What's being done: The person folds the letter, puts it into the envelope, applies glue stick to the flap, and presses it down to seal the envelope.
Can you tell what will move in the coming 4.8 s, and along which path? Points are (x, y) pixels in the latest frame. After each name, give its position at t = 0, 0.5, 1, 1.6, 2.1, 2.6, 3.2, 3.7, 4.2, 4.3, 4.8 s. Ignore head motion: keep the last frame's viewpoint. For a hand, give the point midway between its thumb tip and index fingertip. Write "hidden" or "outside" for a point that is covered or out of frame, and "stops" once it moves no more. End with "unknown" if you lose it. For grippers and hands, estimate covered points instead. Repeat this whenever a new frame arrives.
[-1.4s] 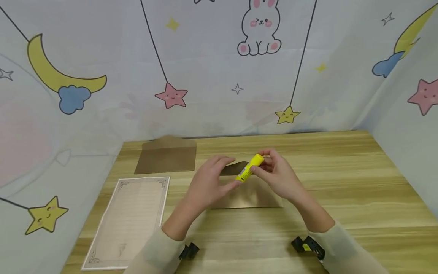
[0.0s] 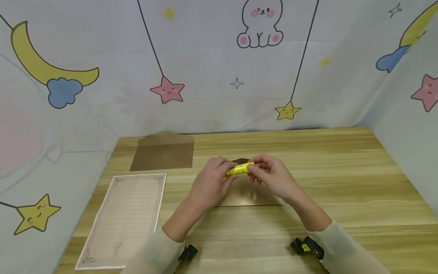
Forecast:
yellow glue stick: (237, 170) (237, 169) (237, 170) (236, 169) (236, 168) (231, 167) (228, 163) stops
yellow glue stick cap: (250, 167) (251, 166) (251, 167) (252, 167) (258, 162) (284, 155) (307, 161) (311, 164) stops
left hand: (233, 171) (232, 171) (232, 172) (231, 171) (230, 170) (229, 168) (226, 163) stops
right hand: (243, 166) (243, 167) (244, 166) (245, 167) (250, 163) (276, 153) (298, 160) (303, 162) (283, 153) (273, 155) (243, 163)

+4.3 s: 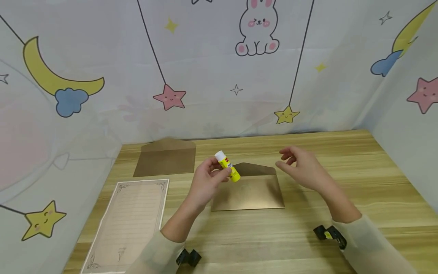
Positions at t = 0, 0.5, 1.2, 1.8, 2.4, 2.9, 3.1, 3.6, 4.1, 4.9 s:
right hand: (273, 158) (243, 166) (233, 171) (233, 171) (234, 174) (233, 171) (232, 173) (234, 174) (233, 175) (232, 170)

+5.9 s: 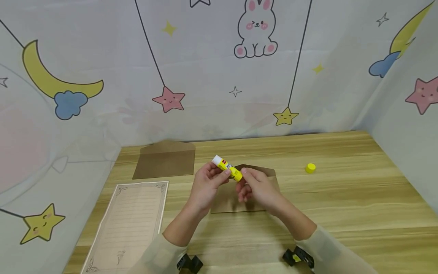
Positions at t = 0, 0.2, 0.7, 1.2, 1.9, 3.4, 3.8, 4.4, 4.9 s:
yellow glue stick: (228, 168) (227, 167) (227, 166) (226, 166) (226, 168) (226, 167) (226, 167) (229, 167) (240, 161)
right hand: (234, 173) (230, 173) (231, 175) (232, 171) (232, 176) (231, 176) (230, 176) (232, 171) (242, 163)

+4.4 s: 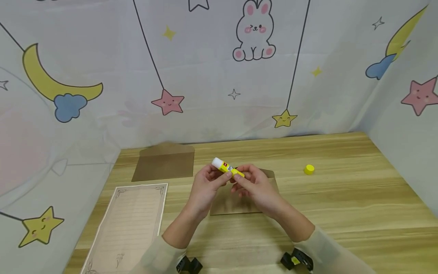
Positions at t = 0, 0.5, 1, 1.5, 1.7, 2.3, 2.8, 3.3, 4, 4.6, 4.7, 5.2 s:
yellow glue stick: (228, 169) (239, 162) (256, 169) (254, 178) (253, 181) (238, 186) (235, 187) (253, 185) (237, 185) (246, 185) (250, 184) (259, 174)
left hand: (226, 170) (223, 166) (220, 185) (221, 189) (221, 191) (222, 194) stops
right hand: (231, 172) (242, 164) (256, 165) (248, 173) (246, 177) (231, 181) (228, 183) (245, 181) (230, 181) (239, 182) (242, 181) (251, 170)

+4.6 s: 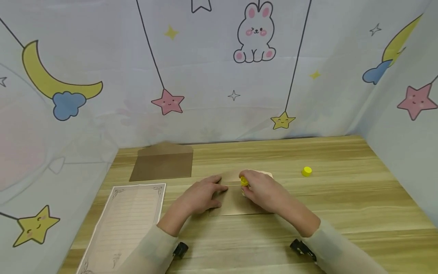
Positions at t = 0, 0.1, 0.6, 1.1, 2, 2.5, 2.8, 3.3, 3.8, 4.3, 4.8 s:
yellow glue stick: (244, 186) (248, 185) (257, 175) (256, 165) (235, 160) (227, 161) stops
left hand: (220, 195) (221, 194) (221, 195) (222, 189) (231, 160) (226, 158) stops
right hand: (237, 182) (241, 182) (250, 171) (257, 160) (237, 164) (235, 164) stops

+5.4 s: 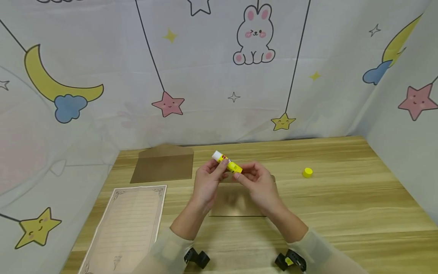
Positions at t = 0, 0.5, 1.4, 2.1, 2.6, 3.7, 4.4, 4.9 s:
yellow glue stick: (227, 162) (226, 163) (227, 164) (227, 163) (223, 163) (215, 166) (218, 167) (220, 169)
yellow glue stick cap: (308, 173) (308, 173) (308, 173) (308, 173) (308, 173) (306, 171) (298, 166) (265, 158)
left hand: (225, 159) (225, 159) (224, 159) (225, 160) (222, 157) (215, 164) (218, 166) (220, 168)
right hand: (233, 170) (233, 167) (234, 168) (232, 171) (242, 166) (298, 168) (289, 164) (261, 157)

